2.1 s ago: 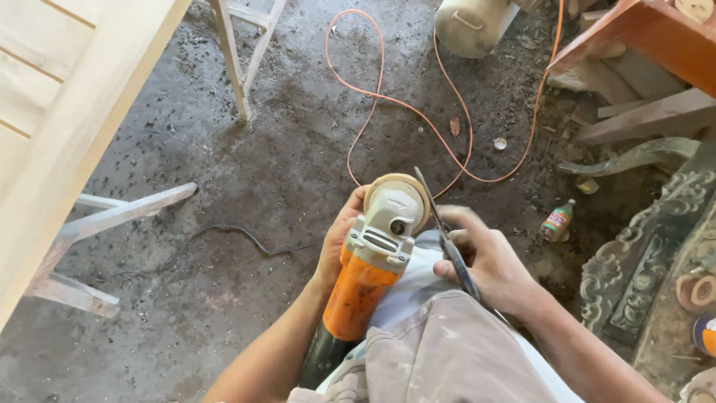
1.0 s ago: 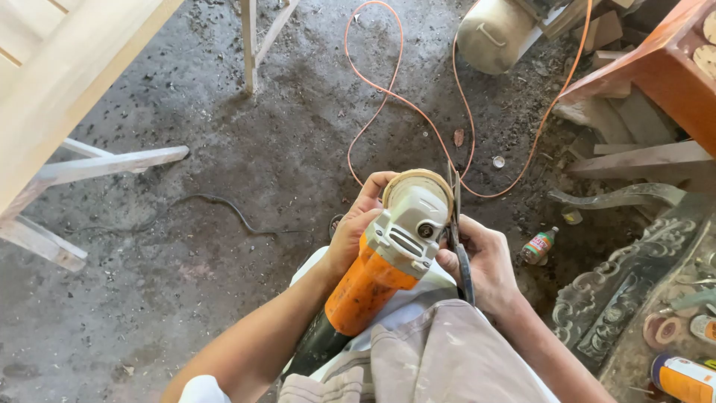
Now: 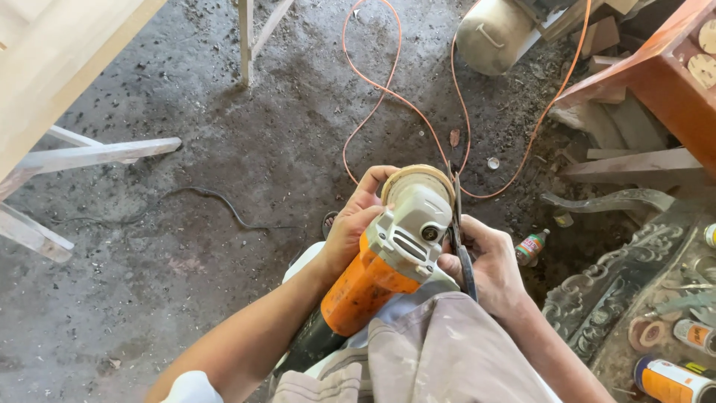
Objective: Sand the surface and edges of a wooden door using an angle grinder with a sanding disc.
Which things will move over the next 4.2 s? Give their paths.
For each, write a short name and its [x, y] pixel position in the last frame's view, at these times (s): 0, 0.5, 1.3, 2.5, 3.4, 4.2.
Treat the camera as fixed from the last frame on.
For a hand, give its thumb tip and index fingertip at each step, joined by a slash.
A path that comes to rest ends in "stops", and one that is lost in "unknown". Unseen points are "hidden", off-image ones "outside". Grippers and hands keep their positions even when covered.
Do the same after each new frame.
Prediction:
orange angle grinder with sanding disc: [374, 274] [378, 272] [374, 270] [378, 283] [379, 282] [463, 289]
dark metal scissors: [460, 237] [480, 225] [480, 228] [499, 235] [500, 234] hidden
left hand: [394, 205]/[400, 173] [402, 202]/[413, 174] [399, 185]/[423, 175] [417, 205]/[442, 196] [416, 221]/[440, 204] [488, 235]/[511, 237]
right hand: [436, 262]/[440, 243] [473, 247]/[456, 210] [462, 258]/[465, 237] [492, 272]/[481, 238] [495, 253]/[514, 245] [566, 384]/[579, 389]

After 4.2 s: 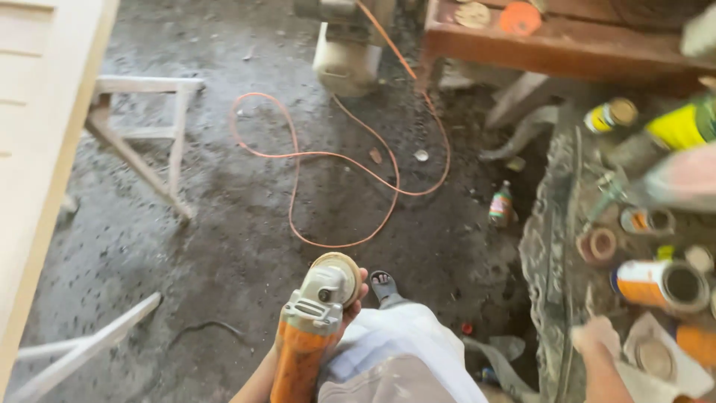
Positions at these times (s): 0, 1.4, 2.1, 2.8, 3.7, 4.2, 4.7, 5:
orange angle grinder with sanding disc: [308, 336] outside outside outside outside [48, 156] [25, 173] outside
black power cord: [222, 326] [222, 326] [167, 333] [57, 348] [74, 304] [76, 294] [51, 311] [44, 342]
left hand: [309, 277]/[341, 262] outside outside outside [50, 369]/[65, 381] [50, 356]/[64, 367] [28, 367]/[38, 377] [29, 380]/[34, 391]
right hand: [576, 327]/[594, 324] outside outside outside [2, 230]/[5, 209] [51, 169]/[56, 144] [27, 190]/[36, 164] outside

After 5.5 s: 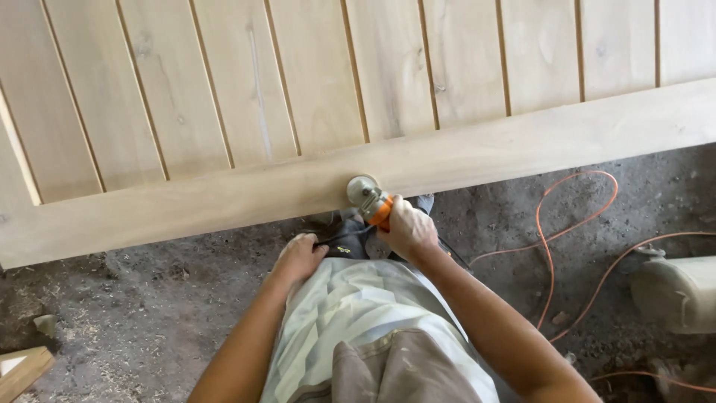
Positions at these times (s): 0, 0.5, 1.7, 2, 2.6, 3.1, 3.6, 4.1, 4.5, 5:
orange angle grinder with sanding disc: [380, 210] [517, 204] [460, 172] [599, 144] outside outside outside outside [666, 168] [513, 185]
black power cord: [341, 236] [406, 233] [417, 217] [514, 249] stops
left hand: [327, 246]/[317, 243] [362, 235]/[351, 232] [395, 225]/[386, 221] [489, 168]/[474, 133] [616, 141]/[592, 100] [612, 140]/[589, 100] [612, 140]/[589, 99] [605, 147]/[591, 106] [519, 164]/[499, 125] [419, 162]/[389, 144]
right hand: [381, 231]/[398, 206] [499, 215]/[533, 206] [458, 191]/[479, 171] [584, 164]/[612, 153] outside outside outside outside [649, 177]/[683, 171] [519, 205]/[535, 182]

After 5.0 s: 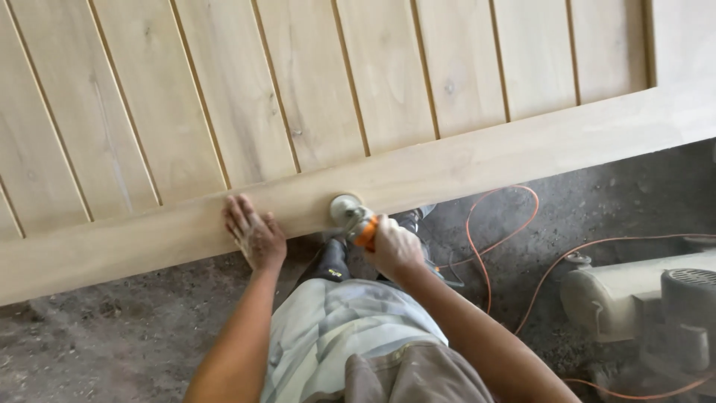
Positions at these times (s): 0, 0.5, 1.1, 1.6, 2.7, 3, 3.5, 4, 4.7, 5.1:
orange angle grinder with sanding disc: [364, 229] [471, 172] [695, 133] [580, 176] outside outside outside outside outside outside
black power cord: [465, 259] [465, 259] [465, 259] [465, 259] [465, 259] [518, 231] outside [708, 119] outside outside
left hand: [273, 209]/[241, 193] [357, 192]/[316, 166] [489, 184]/[469, 142] [474, 174]/[462, 141] [455, 140]/[403, 145] [593, 151]/[563, 129] outside/[715, 172] [704, 234]/[694, 233] outside outside
right hand: [369, 249]/[385, 225] [469, 193]/[487, 175] [668, 144]/[703, 143] [570, 186]/[598, 176] outside outside outside outside outside outside

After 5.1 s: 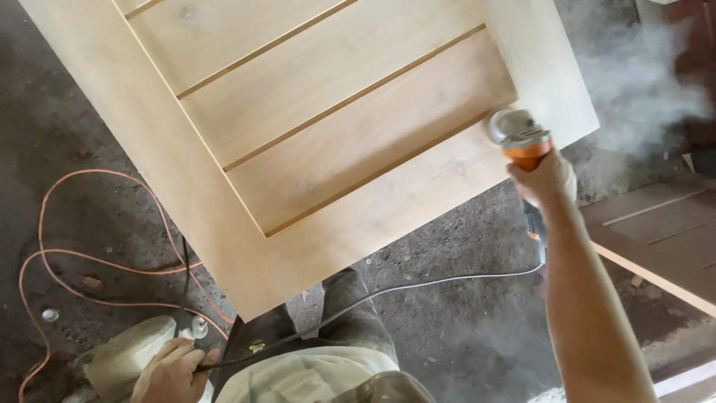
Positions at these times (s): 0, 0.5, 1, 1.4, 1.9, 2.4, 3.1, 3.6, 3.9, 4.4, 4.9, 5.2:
orange angle grinder with sanding disc: [527, 152] [486, 184] [324, 259] [335, 277] [471, 192] [556, 167] [371, 268] [350, 295] [430, 249] [549, 181] [410, 205] [266, 235]
black power cord: [358, 302] [336, 301] [251, 347] [261, 350] [337, 317] [338, 303] [253, 361] [264, 352] [297, 335] [326, 307] [173, 332] [29, 279]
left hand: [213, 356]/[199, 362] [209, 361]/[204, 360] [167, 398]/[164, 395] outside/[160, 401] [213, 370]/[199, 377] [215, 363]/[201, 370] [170, 392]/[160, 394] [161, 384]/[152, 386] [171, 369]/[164, 364] [180, 350]/[167, 355] [27, 318]/[13, 331] outside
right hand: [508, 169]/[537, 150] [468, 199]/[498, 184] [323, 277]/[342, 256] [336, 293]/[353, 272] [457, 207]/[481, 187] [531, 177]/[564, 171] [364, 285]/[385, 267] [348, 313]/[365, 291] [421, 265]/[443, 252] [524, 188]/[556, 185] [387, 217]/[418, 204] [243, 248]/[277, 241]

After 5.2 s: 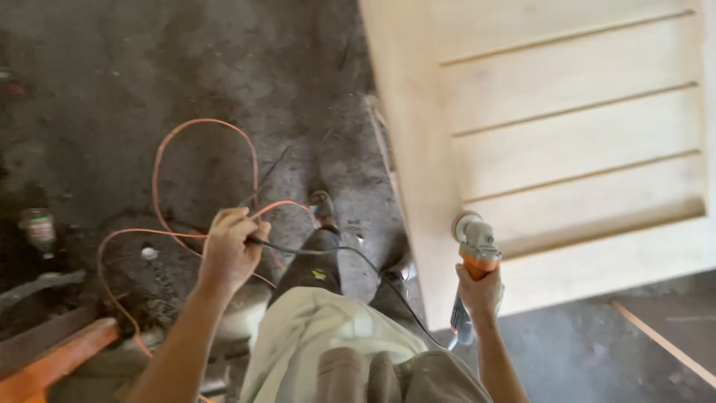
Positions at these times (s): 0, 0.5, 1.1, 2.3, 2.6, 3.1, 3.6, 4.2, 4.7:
orange angle grinder with sanding disc: [478, 260] [433, 214] [396, 87] outside [388, 59] [365, 111] outside outside outside
black power cord: [336, 250] [186, 93] outside outside outside outside outside outside outside
left hand: [265, 226]/[254, 229] [104, 10]/[82, 23] outside outside outside outside outside outside outside
right hand: [458, 265]/[479, 266] [413, 210]/[436, 221] [382, 68]/[402, 99] outside [376, 39]/[382, 74] [359, 88]/[357, 127] outside outside outside

